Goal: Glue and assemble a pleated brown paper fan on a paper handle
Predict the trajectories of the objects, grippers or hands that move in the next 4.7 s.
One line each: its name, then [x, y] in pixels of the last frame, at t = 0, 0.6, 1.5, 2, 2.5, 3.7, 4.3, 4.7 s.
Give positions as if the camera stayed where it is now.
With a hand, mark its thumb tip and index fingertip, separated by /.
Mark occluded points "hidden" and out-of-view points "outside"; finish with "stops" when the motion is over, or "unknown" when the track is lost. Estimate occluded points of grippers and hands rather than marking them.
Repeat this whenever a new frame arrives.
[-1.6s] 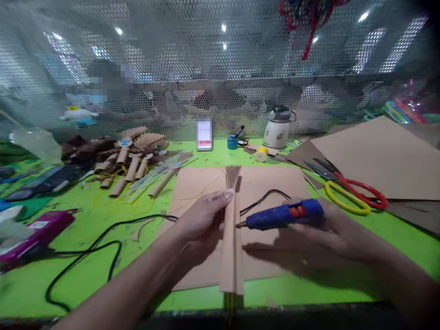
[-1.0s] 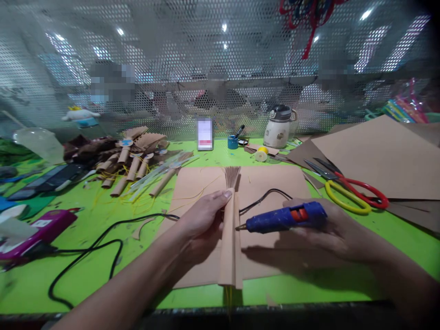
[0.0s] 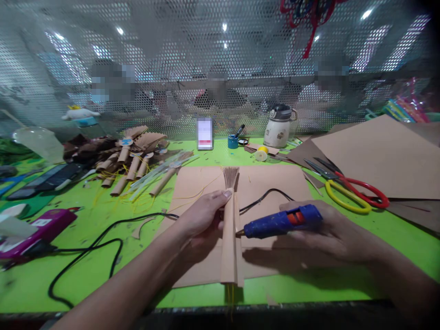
left hand: [238, 195]/[240, 200] [235, 195]/[242, 197] [232, 194]/[239, 196] [232, 191]/[236, 195] [231, 190]/[235, 197] [231, 192]/[237, 193] stops
right hand: [292, 236]/[285, 234] [289, 229]/[290, 232] [289, 226]/[292, 229] [291, 229]/[294, 234] [291, 230]/[292, 235] [289, 228]/[288, 228] [292, 233]/[291, 232] [295, 240]/[294, 242]

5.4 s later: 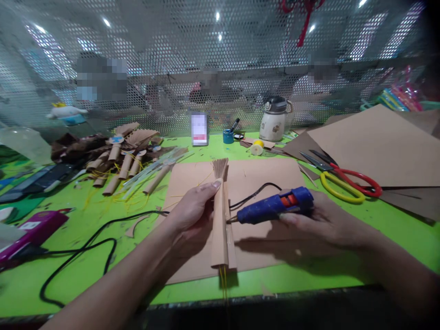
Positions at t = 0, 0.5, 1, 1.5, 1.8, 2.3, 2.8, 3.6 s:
blue hot glue gun: [279, 205] [279, 214] [282, 220] [282, 223] [279, 212] [279, 215] [283, 217] [287, 214]
right hand: [281, 221]/[284, 223] [284, 228]/[280, 228] [288, 235]/[283, 229] [288, 238]/[285, 236] [284, 227]/[280, 226] [285, 231]/[280, 229] [289, 234]/[283, 232] [291, 231]/[287, 235]

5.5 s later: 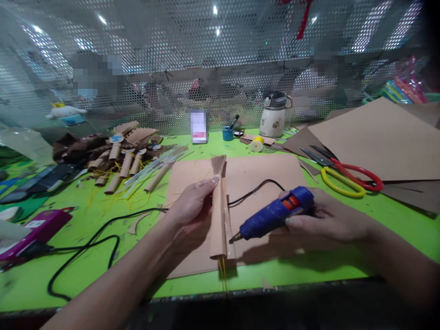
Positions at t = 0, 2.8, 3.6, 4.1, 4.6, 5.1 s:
blue hot glue gun: [280, 211] [282, 217] [278, 205] [279, 214] [280, 206] [274, 196]
right hand: [287, 226]/[283, 228] [290, 235]/[284, 227] [283, 218]/[279, 220] [286, 227]/[280, 229] [286, 220]/[279, 223] [277, 207]/[277, 213]

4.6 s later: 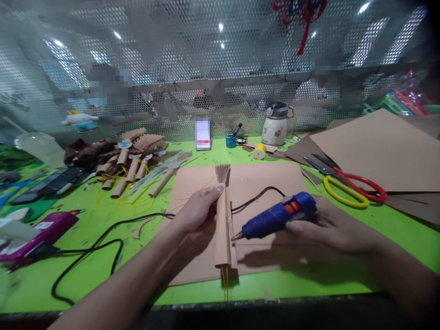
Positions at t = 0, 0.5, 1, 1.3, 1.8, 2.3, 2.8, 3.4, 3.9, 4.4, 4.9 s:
pleated brown paper fan with handle: [223, 216] [223, 218] [224, 218] [226, 221] [227, 224] [224, 211] [207, 194] [208, 195] [205, 183] [206, 182] [207, 180]
blue hot glue gun: [282, 214] [275, 204] [275, 205] [277, 198] [278, 189] [286, 170] [272, 160] [242, 179] [245, 190] stops
left hand: [227, 189]/[231, 192] [231, 189]/[234, 194] [234, 190]/[235, 196] [235, 192]/[238, 197] [236, 193]/[240, 197] [227, 186]/[230, 188] [201, 174]/[201, 180] [201, 174]/[204, 182] [206, 174]/[208, 181] [202, 172]/[204, 177] [204, 173]/[207, 175]
right hand: [288, 229]/[281, 231] [279, 215]/[279, 221] [279, 219]/[276, 220] [278, 210]/[276, 215] [279, 199]/[284, 213] [283, 177]/[286, 191] [267, 168]/[270, 168] [257, 176]/[255, 171] [218, 226]/[217, 208] [224, 218]/[224, 215] [231, 213]/[224, 210]

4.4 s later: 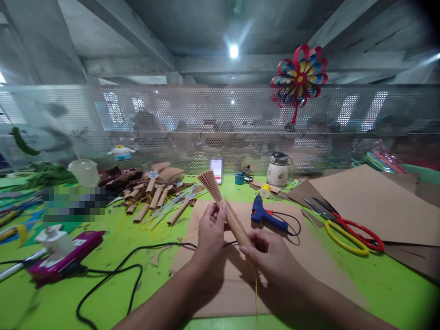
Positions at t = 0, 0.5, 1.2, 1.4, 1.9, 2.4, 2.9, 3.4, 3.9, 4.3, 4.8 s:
left hand: [228, 205]/[227, 209] [230, 206]/[230, 208] [236, 209]/[233, 210] [237, 210]/[235, 211] [235, 209]/[234, 208] [235, 209]/[232, 209] [237, 210]/[233, 210] stops
right hand: [242, 248]/[240, 246] [248, 244]/[241, 241] [249, 243]/[244, 243] [250, 241]/[246, 247] [252, 244]/[244, 246] [251, 249]/[246, 251] [243, 249]/[239, 246] [243, 250]/[241, 250] [244, 252]/[240, 251] [245, 252]/[244, 256] [251, 253]/[241, 238]

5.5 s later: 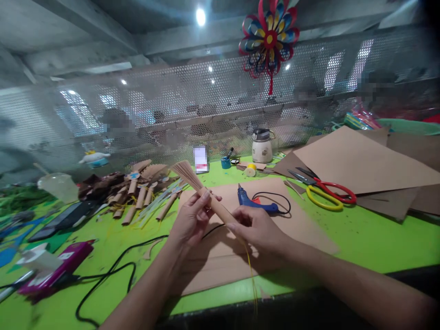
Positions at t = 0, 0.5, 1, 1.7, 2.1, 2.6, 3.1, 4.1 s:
pleated brown paper fan with handle: [210, 199] [211, 231] [203, 246] [195, 249] [206, 236] [206, 232] [210, 254] [222, 255]
left hand: [210, 195]/[209, 194] [216, 222]/[211, 221] [208, 240]/[206, 238] [203, 242]/[202, 240] [215, 227]/[211, 235] [217, 223]/[212, 234] [219, 280]/[221, 266] [231, 257]/[236, 260]
right hand: [228, 227]/[226, 224] [241, 257]/[236, 257] [243, 274]/[239, 267] [242, 273]/[235, 268] [246, 252]/[242, 255] [242, 243]/[242, 247] [254, 246]/[255, 251] [261, 254]/[253, 254]

